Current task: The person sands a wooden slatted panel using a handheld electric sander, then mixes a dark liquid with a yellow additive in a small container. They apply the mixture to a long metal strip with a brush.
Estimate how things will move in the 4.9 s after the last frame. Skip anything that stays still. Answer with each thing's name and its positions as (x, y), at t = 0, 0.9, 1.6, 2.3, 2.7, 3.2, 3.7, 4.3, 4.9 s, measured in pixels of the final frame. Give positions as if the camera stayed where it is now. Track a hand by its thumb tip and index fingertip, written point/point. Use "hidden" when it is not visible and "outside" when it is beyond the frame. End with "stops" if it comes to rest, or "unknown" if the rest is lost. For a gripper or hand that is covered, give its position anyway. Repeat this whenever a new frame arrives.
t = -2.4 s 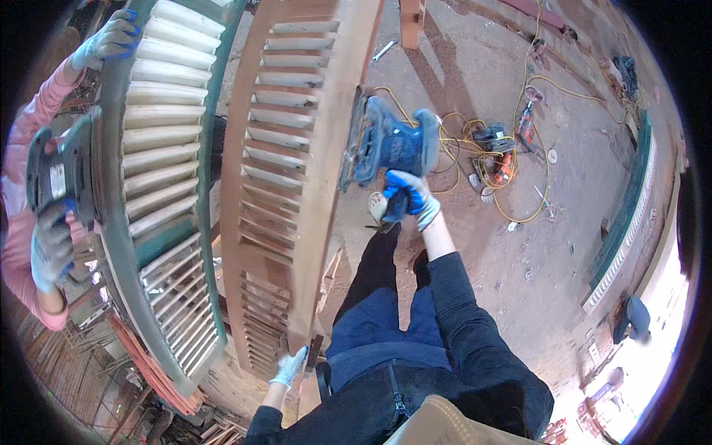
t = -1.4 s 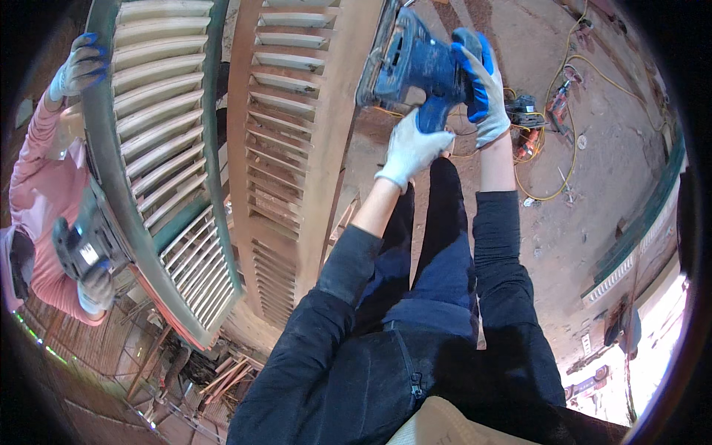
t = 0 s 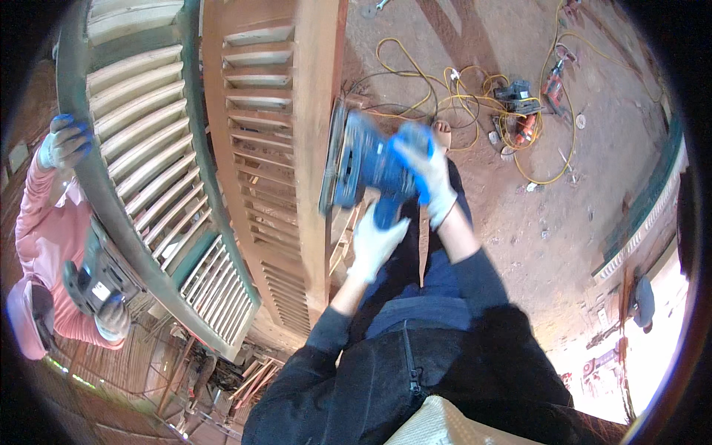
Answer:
blue electric sander: (373, 165) (563, 170) (552, 148) (470, 110) (436, 101) (430, 103) (424, 103) (434, 61) (395, 192)
brown wooden slatted panel: (265, 145) (275, 83) (290, 89) (298, 102) stops
left hand: (405, 220)/(388, 203) (223, 7)/(206, 22) (222, 0)/outside (471, 197)/(438, 164) (467, 151)/(456, 145) (468, 155)/(458, 146) (454, 153)/(444, 147) (470, 118)/(458, 112) (423, 233)/(403, 223)
right hand: (392, 147)/(401, 131) (588, 195)/(602, 181) (579, 171)/(581, 160) (505, 120)/(502, 98) (469, 104)/(476, 78) (467, 101)/(472, 70) (459, 102)/(462, 71) (470, 61)/(475, 39) (425, 184)/(429, 164)

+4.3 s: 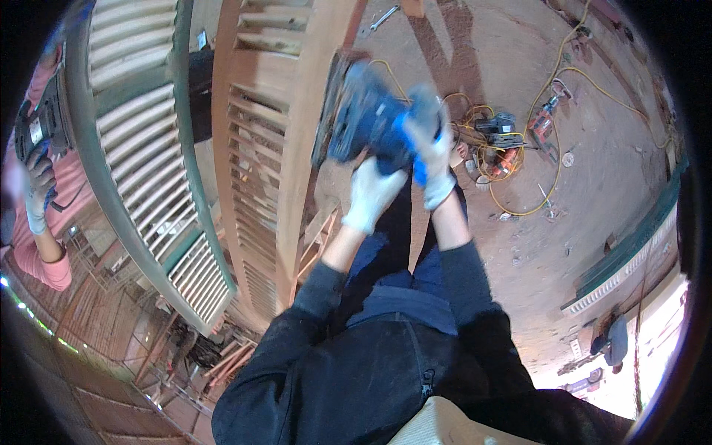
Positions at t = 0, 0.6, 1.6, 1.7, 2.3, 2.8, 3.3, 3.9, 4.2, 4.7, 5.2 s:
blue electric sander: (373, 117) (338, 221) (373, 136) (379, 115) outside outside hidden hidden hidden hidden hidden
brown wooden slatted panel: (261, 145) (261, 145) (261, 145) (261, 145) (261, 145) (261, 145) (268, 73) (247, 100) stops
left hand: (403, 169)/(397, 161) (358, 258)/(345, 246) (396, 190)/(385, 182) (405, 170)/(392, 162) (463, 26)/(441, 25) outside/(309, 2) outside outside/(214, 4) outside outside outside
right hand: (398, 123)/(417, 94) (360, 219)/(372, 199) (395, 145)/(414, 117) (403, 120)/(425, 94) outside outside unknown

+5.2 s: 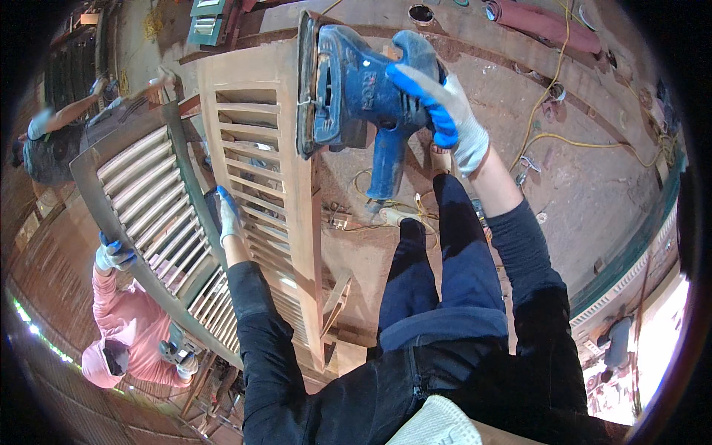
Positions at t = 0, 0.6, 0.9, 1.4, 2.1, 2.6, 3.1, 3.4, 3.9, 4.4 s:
blue electric sander: (365, 91) (368, 88) (350, 204) (340, 255) (337, 307) (349, 244) (357, 235) (335, 303) (349, 259) (355, 279)
brown wooden slatted panel: (267, 239) (274, 241) (273, 255) (279, 268) (285, 276) (282, 275) (291, 280) (286, 277) (294, 268) (297, 279)
left hand: (216, 185)/(215, 185) (221, 185)/(228, 187) (222, 182)/(225, 180) (245, 247)/(234, 240) (246, 243)/(232, 236) (246, 246)/(234, 243) (244, 242)/(234, 241) (242, 242)/(231, 238) (249, 233)/(234, 228) (253, 259)/(250, 251)
right hand: (397, 82)/(391, 59) (400, 49)/(400, 26) (373, 208)/(382, 173) (356, 264)/(367, 228) (349, 317)/(361, 296) (368, 255)/(380, 225) (377, 237)/(384, 209) (347, 322)/(358, 295) (369, 276)/(378, 253) (375, 280)/(376, 265)

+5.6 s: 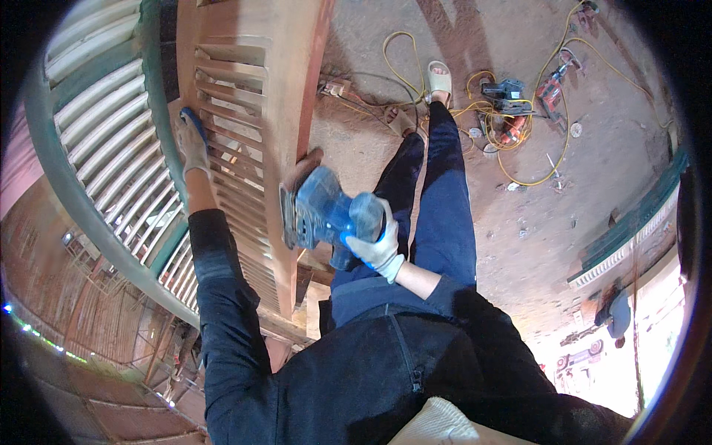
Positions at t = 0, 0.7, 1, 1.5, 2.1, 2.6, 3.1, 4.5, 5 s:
blue electric sander: (328, 214) (385, 32) (350, 114) (395, 4) (358, 133) (276, 125) (272, 220) (275, 225) (260, 259)
brown wooden slatted panel: (236, 145) (236, 131) (211, 136) (235, 113) (269, 112) (261, 162) stops
left hand: (187, 114)/(180, 114) (187, 112)/(177, 107) (178, 127)/(169, 123) (188, 115)/(178, 109) (225, 125)/(201, 119) (325, 230)/(302, 214) (248, 241)/(253, 231) (502, 205)/(506, 194) (482, 231)/(477, 221)
right hand: (344, 238)/(364, 204) (429, 27)/outside (376, 148)/(394, 97) (441, 1)/outside (385, 158)/(408, 97) (282, 164)/(231, 126) (290, 231)/(253, 206) (276, 243)/(246, 225) (264, 266)/(247, 254)

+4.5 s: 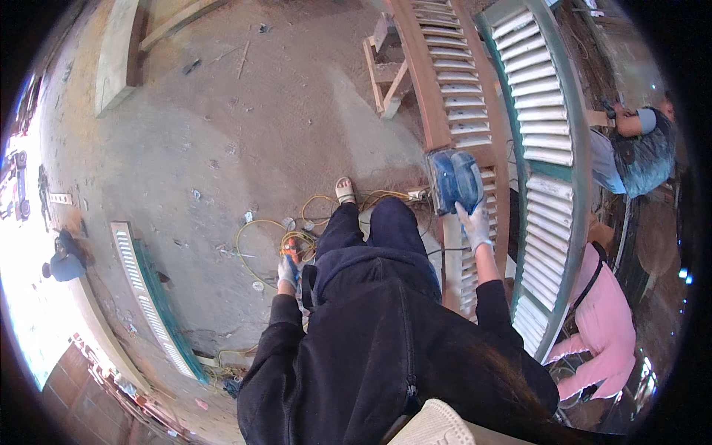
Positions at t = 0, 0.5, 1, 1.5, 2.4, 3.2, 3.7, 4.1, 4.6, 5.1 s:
blue electric sander: (456, 181) (464, 120) (457, 88) (470, 56) (472, 127) (365, 263) (352, 228) (393, 257) stops
brown wooden slatted panel: (467, 195) (467, 195) (467, 195) (467, 195) (467, 195) (467, 195) (467, 195) (467, 195) (451, 238) (460, 241)
left hand: (292, 252)/(295, 256) (281, 226)/(287, 223) (283, 217)/(290, 224) (296, 24)/(300, 29) (446, 63)/(453, 66) (477, 189)/(490, 187) (498, 151)/(508, 149) (471, 185)/(489, 183) (483, 201)/(487, 193) (501, 230)/(509, 205)
right hand: (458, 206)/(480, 195) (465, 137)/(479, 127) (459, 108)/(468, 109) (450, 77)/(446, 84) (402, 128)/(398, 143) (331, 217)/(329, 213) (331, 201)/(324, 201) (355, 203)/(350, 202) (423, 260)/(432, 248) (421, 253)/(430, 242)

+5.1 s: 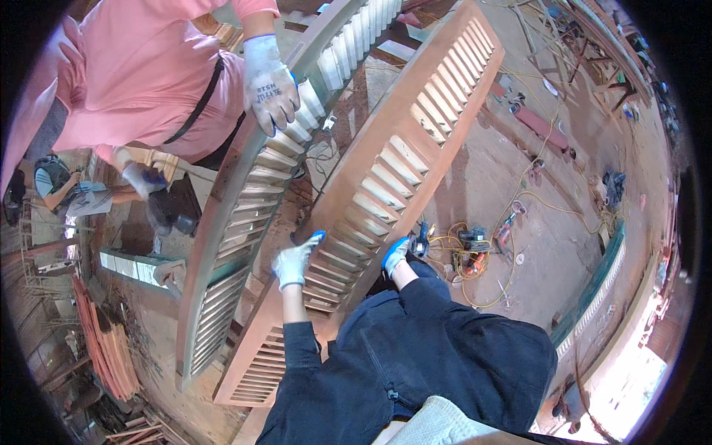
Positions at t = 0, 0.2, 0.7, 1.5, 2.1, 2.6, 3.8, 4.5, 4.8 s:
brown wooden slatted panel: (362, 222) (353, 219) (375, 248) (386, 217) (366, 224) (347, 262) (358, 202) (368, 120) (368, 120)
left hand: (318, 239)/(290, 241) (330, 251)/(297, 250) (358, 283)/(328, 269) (368, 262)/(352, 257) (364, 289)/(328, 276) (325, 339)/(302, 331) (339, 306)/(306, 277) (544, 165)/(545, 150) (501, 175)/(493, 167)
right hand: (402, 229)/(385, 226) (392, 219)/(376, 217) (390, 214)/(376, 217) (389, 192)/(381, 202) (391, 211)/(386, 196) (313, 307)/(314, 294) (452, 321)/(449, 323) (506, 238)/(500, 237) (526, 223)/(526, 230)

